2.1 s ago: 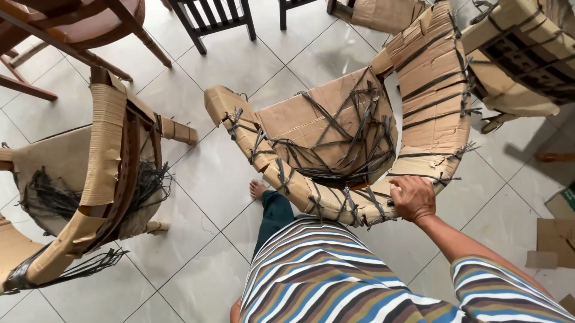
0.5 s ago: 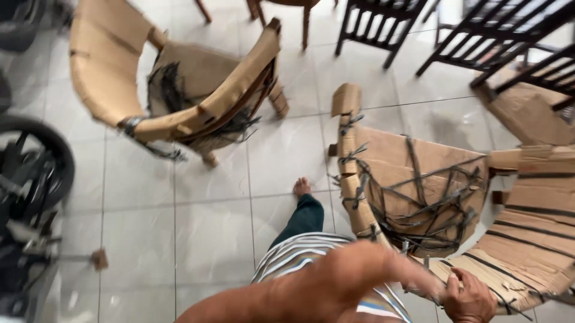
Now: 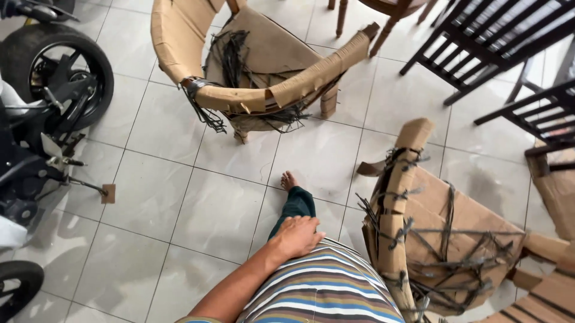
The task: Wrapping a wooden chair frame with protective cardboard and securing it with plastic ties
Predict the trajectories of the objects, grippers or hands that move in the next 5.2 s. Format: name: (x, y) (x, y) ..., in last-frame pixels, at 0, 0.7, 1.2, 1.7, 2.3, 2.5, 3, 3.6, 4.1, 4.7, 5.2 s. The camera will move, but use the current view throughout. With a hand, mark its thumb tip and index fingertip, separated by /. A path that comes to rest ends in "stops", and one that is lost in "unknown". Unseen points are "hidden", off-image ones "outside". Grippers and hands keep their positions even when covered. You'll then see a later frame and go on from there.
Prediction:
black plastic tie strip: hidden hidden hidden (202, 84) (199, 91) (188, 81) outside outside outside (220, 33) (242, 14)
left hand: (326, 234)/(319, 226) (238, 117)/(230, 127) (227, 87)/(215, 103) (227, 98)/(217, 108) (226, 95)/(216, 108) (224, 93)/(214, 106) (223, 90)/(216, 101) outside outside (261, 33)/(245, 18) (249, 33)/(247, 34)

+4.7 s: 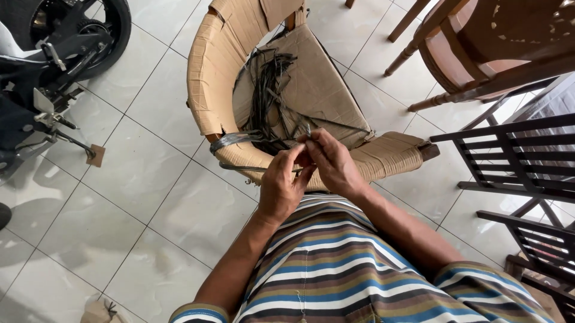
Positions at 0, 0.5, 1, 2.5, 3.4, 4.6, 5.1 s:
black plastic tie strip: (270, 170) (302, 159) (306, 161) (445, 201) hidden (426, 164) (433, 129)
left hand: (314, 165)/(302, 144) (301, 168)/(298, 168) (258, 156)/(261, 154) (373, 142)/(363, 148) (368, 151)/(358, 159) (424, 155)/(419, 162) (433, 149)/(423, 170)
right hand: (308, 144)/(300, 137) (314, 149)/(319, 132) (344, 168)/(337, 173) (453, 215)/(444, 218) (389, 191)/(387, 195) (424, 176)/(423, 178) (473, 123)/(467, 117)

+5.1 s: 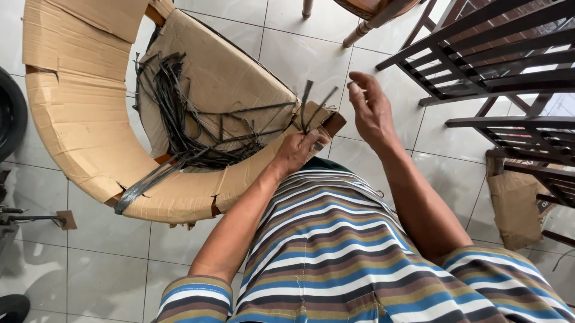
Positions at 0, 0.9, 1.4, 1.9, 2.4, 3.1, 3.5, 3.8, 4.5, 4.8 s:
black plastic tie strip: (310, 112) (323, 122) (328, 132) (313, 124) (313, 132) (315, 141) (314, 143) (310, 138) (321, 149) (324, 150)
left hand: (321, 130)/(324, 151) (322, 119)/(320, 140) (323, 127)/(310, 138) (320, 116)/(313, 134) (319, 110)/(316, 118) (303, 143)/(299, 147) (297, 130)/(295, 142) (300, 117)/(296, 133) (303, 148)/(293, 149) (318, 139)/(314, 149)
right hand: (347, 90)/(345, 80) (332, 120)/(335, 126) (342, 131)/(345, 118) (315, 140)/(324, 127) (312, 139)/(311, 137) (328, 144)/(329, 145) (332, 149)/(332, 155) (317, 140)/(318, 147) (342, 160)/(342, 166) (344, 161)/(344, 167)

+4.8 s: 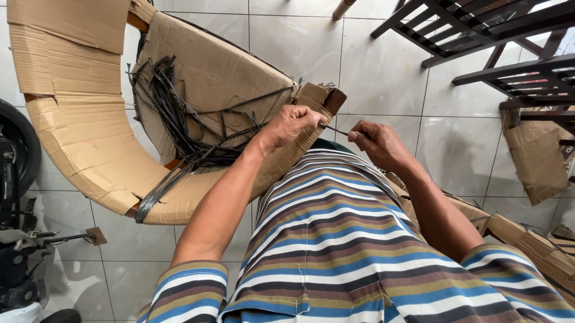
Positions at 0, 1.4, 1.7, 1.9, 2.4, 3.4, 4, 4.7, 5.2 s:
black plastic tie strip: (329, 127) (332, 114) (327, 105) (326, 106) (325, 106) (322, 116) (322, 124) (305, 131) (305, 131)
left hand: (321, 117)/(319, 127) (333, 113)/(331, 115) (328, 112)/(326, 118) (327, 106)/(326, 113) (322, 119)/(321, 102) (322, 123)/(318, 121) (306, 128)/(303, 115) (262, 197)/(265, 189) (156, 224)/(131, 219)
right hand: (351, 134)/(352, 141) (344, 110)/(345, 119) (326, 123)/(326, 109) (326, 120)/(331, 109) (329, 113)/(331, 110) (326, 120)/(323, 121) (345, 135)/(347, 140) (352, 164)/(356, 163) (342, 163)/(345, 160)

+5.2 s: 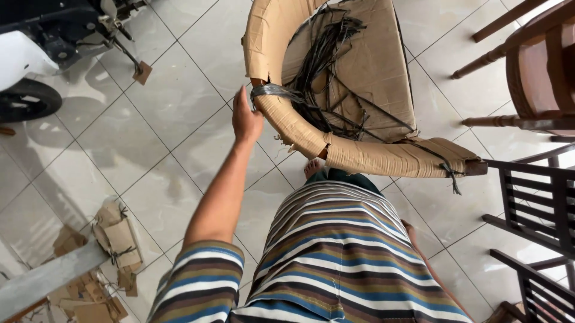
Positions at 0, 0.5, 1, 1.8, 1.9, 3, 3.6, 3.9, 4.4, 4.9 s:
black plastic tie strip: hidden hidden hidden (276, 95) (277, 92) (276, 106) (325, 126) (330, 127) (299, 113) (307, 137)
bundle of grey-black plastic ties: (268, 91) (262, 94) (283, 109) (285, 116) stops
left hand: (254, 110)/(245, 87) (244, 107)/(242, 104) (271, 119)/(265, 109) (282, 104)/(280, 101) (280, 102)/(279, 101) (284, 115)/(281, 106) (230, 111)/(224, 124) (210, 90)/(205, 101) (140, 53)/(150, 71) (147, 104)/(156, 113)
right hand: (394, 216)/(395, 217) (398, 210)/(399, 211) (382, 196)/(383, 198) (357, 203)/(360, 204) (355, 203)/(359, 205) (275, 124)/(282, 98) (431, 118)/(426, 126) (472, 145)/(467, 153) (486, 163)/(480, 167) (485, 169)/(485, 169)

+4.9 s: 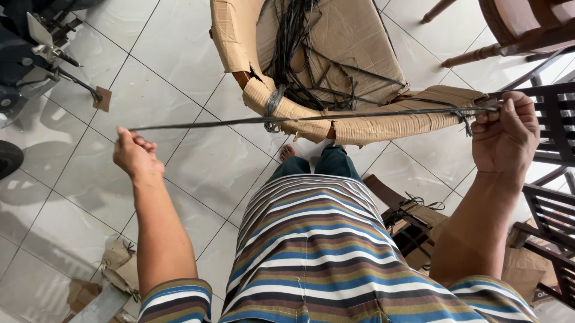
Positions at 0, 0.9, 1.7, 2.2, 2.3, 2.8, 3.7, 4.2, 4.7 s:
black plastic tie strip: (310, 118) (342, 133) (354, 125) (440, 164) (429, 163) (387, 178) (351, 104) (386, 104) (389, 124)
left hand: (122, 130)/(136, 137) (353, 144)/(354, 156) (318, 98)/(320, 104) (350, 147)/(355, 122) (352, 147)/(355, 125) (369, 113)/(354, 115) (359, 99)/(359, 106) (386, 102)/(382, 110) (381, 130)/(386, 134)
right hand: (505, 99)/(507, 100) (357, 135)/(341, 103) (407, 182)/(396, 179) (437, 198)/(429, 195) (429, 194)/(422, 193) (387, 179)/(383, 180) (358, 167)/(353, 171) (382, 158)/(375, 163) (398, 116)/(392, 123)

